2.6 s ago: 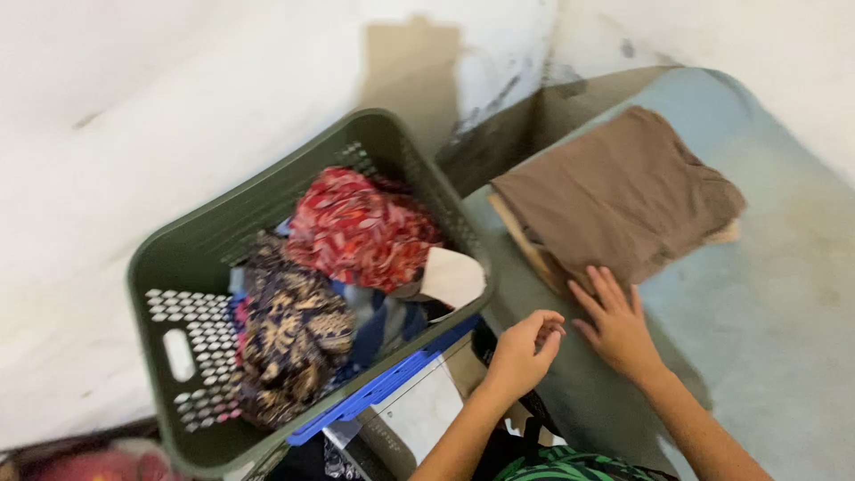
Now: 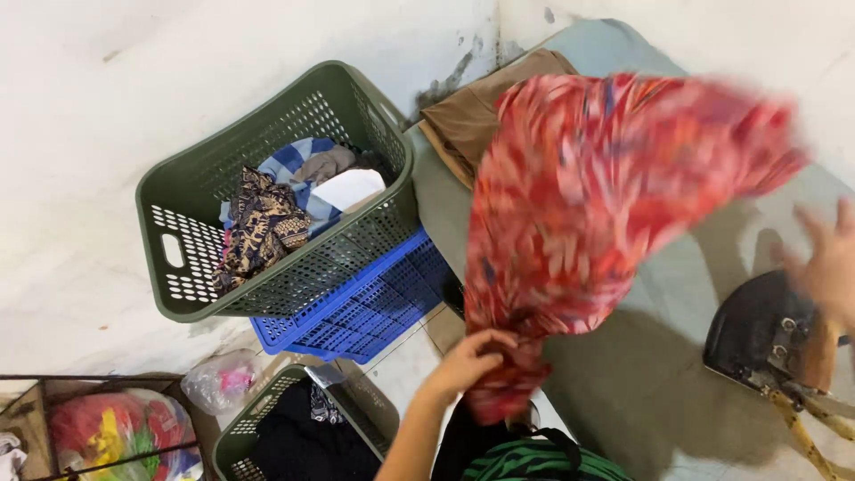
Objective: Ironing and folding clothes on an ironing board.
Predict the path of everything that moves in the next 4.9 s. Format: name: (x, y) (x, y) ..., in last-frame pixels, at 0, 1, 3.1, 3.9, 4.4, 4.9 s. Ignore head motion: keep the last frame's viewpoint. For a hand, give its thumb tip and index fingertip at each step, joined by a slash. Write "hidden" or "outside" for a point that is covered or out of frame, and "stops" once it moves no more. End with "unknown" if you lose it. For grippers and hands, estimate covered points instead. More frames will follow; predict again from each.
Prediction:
red leaf-print shirt: (594, 194) (583, 313) (643, 277) (608, 365) (660, 389) (714, 226)
black iron with wooden handle: (775, 337) (818, 404) outside outside stops
left hand: (503, 368)/(513, 351) (486, 340)/(471, 314) (556, 372)/(559, 366) (539, 316)/(550, 329) (448, 319)/(455, 280) (526, 200)/(516, 152)
right hand: (768, 275)/(799, 228) (828, 378)/(850, 351) outside (617, 478)/(590, 455) unknown

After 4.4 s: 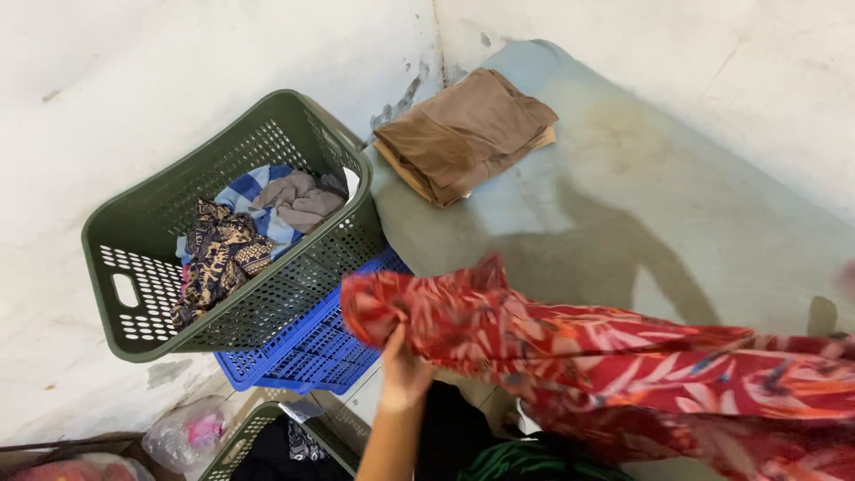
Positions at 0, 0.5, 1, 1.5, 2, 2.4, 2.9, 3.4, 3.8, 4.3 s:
red leaf-print shirt: (601, 367) (617, 213) (613, 217) (568, 245) (543, 266) (553, 267) (561, 258) (558, 271) (586, 289) (540, 274)
left hand: (403, 328)/(409, 293) (461, 210)/(448, 169) (573, 367)/(565, 329) (449, 347)/(457, 336) (380, 365)/(384, 359) (394, 379)/(397, 376) (567, 372)/(565, 334) (522, 367)/(511, 356) (504, 389)/(497, 373) (573, 385)/(548, 352)

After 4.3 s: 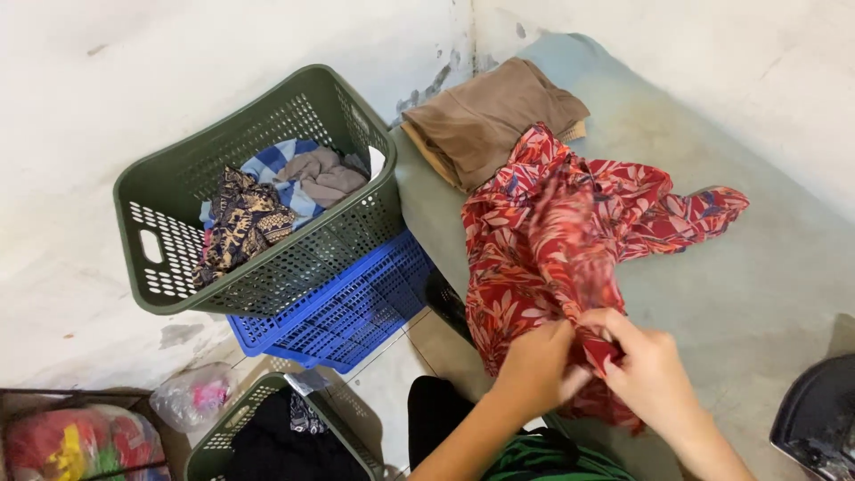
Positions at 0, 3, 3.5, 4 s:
black iron with wooden handle: (819, 417) (819, 417) (819, 417) (771, 333)
left hand: (591, 372)/(569, 338) (435, 438)/(442, 423) (459, 415)/(456, 402) (489, 288)/(485, 267)

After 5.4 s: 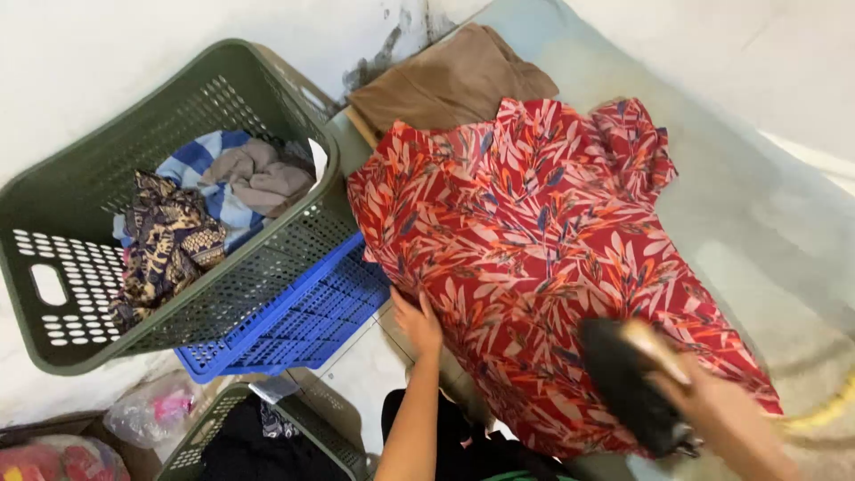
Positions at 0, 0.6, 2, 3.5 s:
red leaf-print shirt: (541, 267) (538, 274) (527, 304) (565, 317)
black iron with wooden handle: (635, 381) (655, 376) (845, 452) outside
left hand: (422, 293)/(391, 288) (437, 394)/(442, 378) (382, 444)/(380, 446) (447, 217)/(437, 182)
right hand: (670, 400)/(659, 375) (706, 365)/(702, 368) (817, 421)/(819, 417) outside

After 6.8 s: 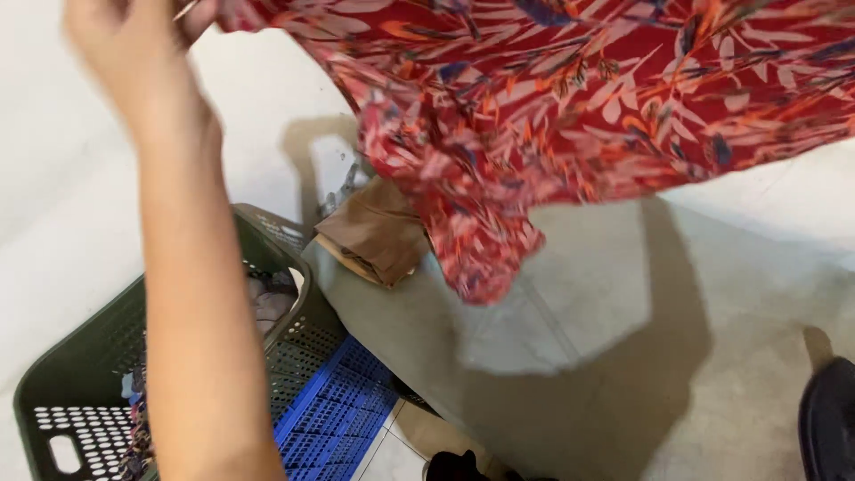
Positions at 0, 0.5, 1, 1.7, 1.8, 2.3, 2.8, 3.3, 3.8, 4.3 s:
red leaf-print shirt: (561, 100) (563, 211) (576, 277) (583, 287) (583, 287) (583, 287) (575, 288) (582, 283) (593, 288) (597, 282)
left hand: outside (359, 264)/(351, 267) (382, 382)/(375, 379) (463, 348)/(455, 322) (464, 344)/(455, 320) (470, 327)/(457, 301) (455, 327)/(436, 298) (442, 353)/(437, 330) (444, 362)/(444, 352) (432, 308)/(430, 305)

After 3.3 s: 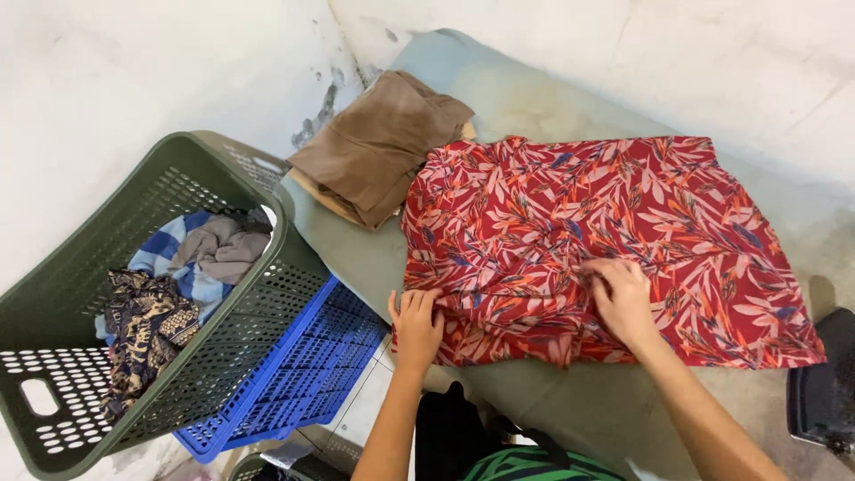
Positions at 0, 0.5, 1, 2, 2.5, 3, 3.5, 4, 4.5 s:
red leaf-print shirt: (594, 251) (606, 258) (613, 253) (583, 278) (584, 284) (601, 302) (614, 292) (592, 297) (604, 285)
left hand: (439, 311)/(435, 288) (441, 321)/(443, 312) (432, 264)/(430, 261) (444, 167)/(446, 144) (451, 180)/(456, 166) (442, 279)/(449, 270) (453, 258)/(454, 241) (411, 280)/(415, 269) (440, 288)/(464, 286)
right hand: (594, 282)/(587, 266) (582, 237)/(587, 220) (549, 302)/(550, 266) (686, 171)/(682, 144) (724, 194)/(723, 190) (759, 326)/(751, 319) (625, 263)/(624, 245) (536, 216)/(538, 200) (514, 348)/(504, 340)

